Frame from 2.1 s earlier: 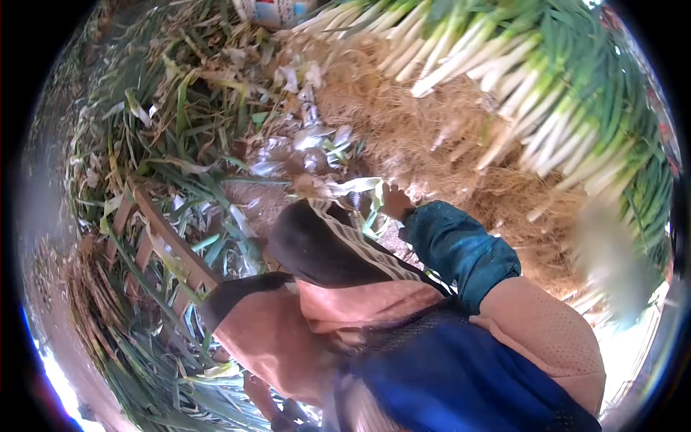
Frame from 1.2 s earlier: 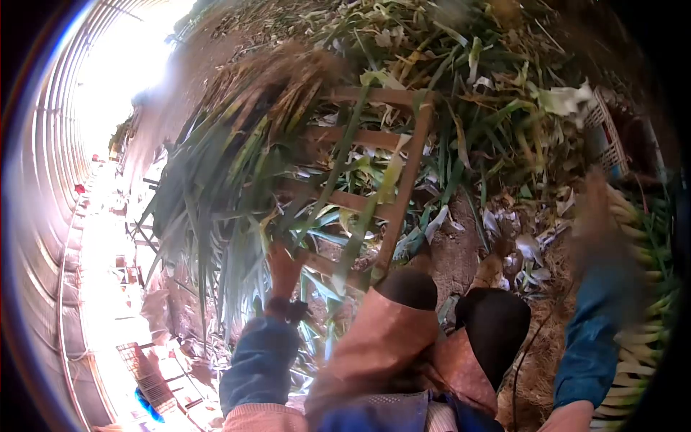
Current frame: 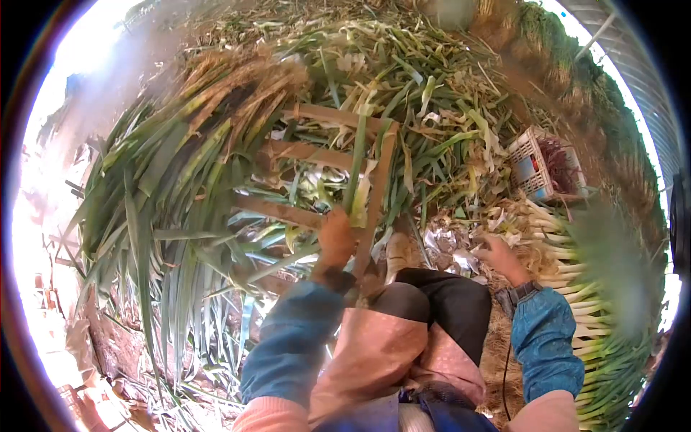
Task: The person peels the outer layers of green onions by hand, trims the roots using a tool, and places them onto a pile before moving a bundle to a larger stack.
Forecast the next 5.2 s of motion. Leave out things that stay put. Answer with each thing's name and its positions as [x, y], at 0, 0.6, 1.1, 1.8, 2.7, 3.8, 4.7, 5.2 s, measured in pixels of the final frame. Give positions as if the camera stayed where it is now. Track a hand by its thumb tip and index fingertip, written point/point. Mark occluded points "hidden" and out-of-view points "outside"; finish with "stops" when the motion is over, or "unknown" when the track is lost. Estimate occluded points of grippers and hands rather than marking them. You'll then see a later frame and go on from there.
loose green onion leaves: [356, 167] [431, 277] hidden hidden hidden hidden hidden hidden
bundle of unpeeled green onions: [200, 151] [200, 151] [200, 151] [201, 152] [215, 150] [206, 152] [186, 166] [209, 159]
left hand: [352, 227]/[344, 214] [401, 304]/[418, 275] [140, 161]/[116, 151] [147, 120]/[145, 121] [164, 127]/[157, 129] [155, 140]/[148, 142] [162, 172]/[161, 158] [137, 178]/[135, 169]
right hand: [473, 253]/[478, 235] [434, 268]/[437, 249] [375, 107]/[380, 105] [263, 170]/[262, 172] [259, 175]/[261, 178] [181, 103]/[190, 100] [173, 127]/[176, 126] [198, 119]/[202, 120]

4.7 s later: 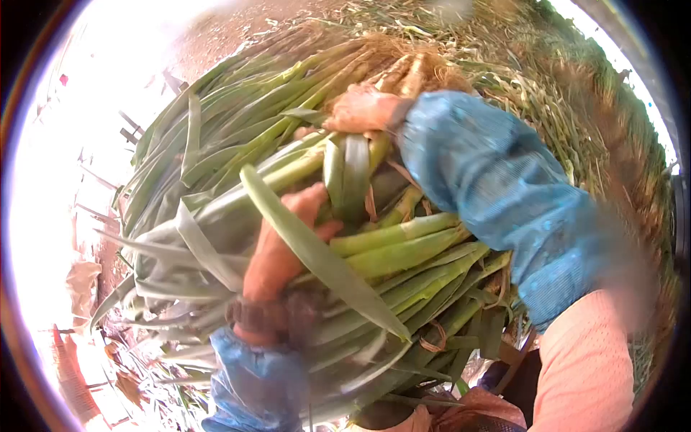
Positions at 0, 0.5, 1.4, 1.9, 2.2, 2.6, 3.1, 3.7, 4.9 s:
bundle of unpeeled green onions: [345, 205] [384, 210] [404, 222] stops
metal nozzle tool with hose: hidden hidden hidden hidden hidden [492, 407] [505, 406] [584, 417] outside
left hand: [326, 225]/[327, 193] [251, 196]/[247, 174] [241, 228]/[251, 209] outside outside outside outside outside outside
right hand: [346, 132]/[346, 131] [420, 157]/[415, 156] [617, 195]/[621, 188] [516, 430]/[518, 427] outside [481, 417]/[483, 415] [495, 412]/[495, 413] outside/[577, 429] outside

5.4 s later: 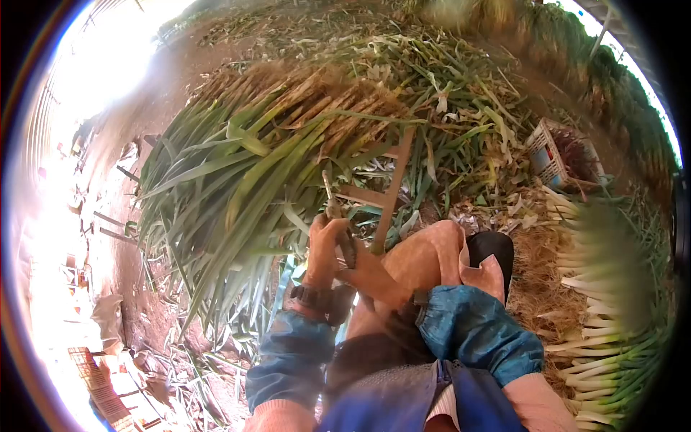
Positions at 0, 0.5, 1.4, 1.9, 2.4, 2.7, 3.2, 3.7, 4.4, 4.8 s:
metal nozzle tool with hose: [338, 221] [347, 174] [381, 137] [343, 175] [356, 167] [360, 193] [371, 189] [363, 189] [346, 176] [340, 163]
green onion: hidden hidden hidden [309, 137] [322, 134] [335, 154] [346, 179] [346, 170] [335, 194] [338, 191]
left hand: [343, 222]/[344, 221] [317, 171]/[312, 164] [413, 261]/[424, 245] [299, 171]/[294, 159] [309, 155]/[306, 150] [330, 171]/[334, 175] [334, 189]/[329, 190] [356, 195]/[347, 191] [339, 232]/[336, 226] [341, 237]/[340, 228]
right hand: [340, 275]/[344, 242] [345, 219]/[347, 210] [378, 176]/[378, 173] [344, 216]/[346, 197] [361, 202]/[363, 177] [375, 236]/[382, 213] [379, 222]/[389, 207] [374, 221]/[383, 202] [358, 201]/[365, 188] [351, 194]/[360, 180]

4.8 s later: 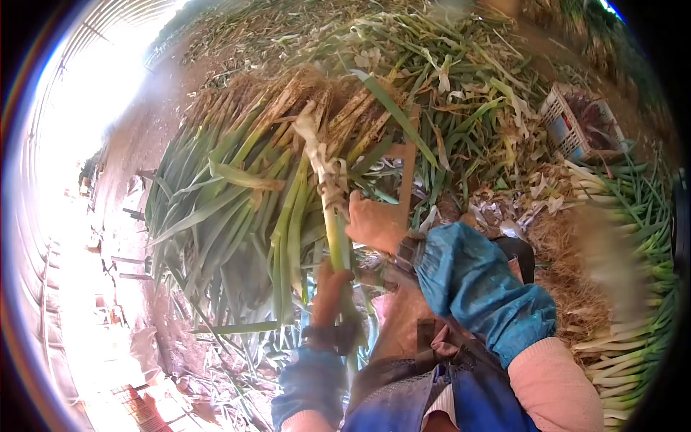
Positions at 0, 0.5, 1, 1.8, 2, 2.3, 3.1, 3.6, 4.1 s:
metal nozzle tool with hose: [335, 189] [392, 172] [347, 230] [343, 223] [346, 232] [339, 219] [393, 171] [361, 196] [364, 220]
green onion: [334, 238] [381, 190] stops
green onion: [296, 189] [296, 189] [314, 192] [328, 255] [330, 260] [331, 262] [413, 208] stops
green onion: hidden hidden hidden hidden hidden hidden hidden [310, 157] [319, 178]
left hand: [349, 274]/[348, 261] [378, 220]/[374, 211] [320, 217]/[307, 214] [333, 284]/[329, 273] [337, 294]/[337, 287] [338, 298]/[339, 293] [342, 210]/[341, 207] [279, 175]/[277, 173] [323, 202]/[311, 202]
right hand: [354, 223]/[362, 204] [401, 204]/[412, 186] [365, 270]/[376, 244] [358, 255]/[366, 235] [363, 263]/[370, 243] [358, 247]/[365, 231] [403, 197]/[413, 185] [375, 234]/[387, 214] [379, 263]/[392, 238]

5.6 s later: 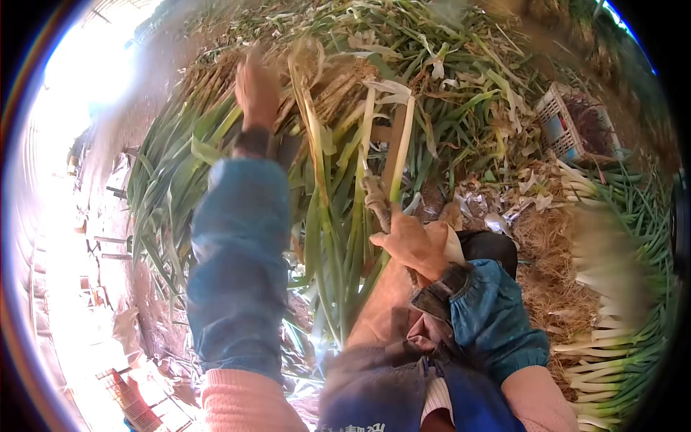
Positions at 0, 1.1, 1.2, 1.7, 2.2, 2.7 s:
metal nozzle tool with hose: [376, 197] [304, 209] [297, 199] [314, 199] [341, 174] [329, 211]
green onion: [318, 173] [295, 239] [298, 244] [325, 210] [361, 175] [361, 175]
left hand: [276, 60]/[265, 48] [312, 265]/[311, 264] [314, 270]/[313, 266] [342, 252]/[337, 245] [283, 180]/[280, 172] [273, 201]/[273, 200]
right hand: [374, 239]/[391, 215] [320, 237]/[330, 219] [316, 223]/[326, 209] [338, 233]/[347, 214] [350, 214]/[366, 193] [346, 252]/[360, 227]

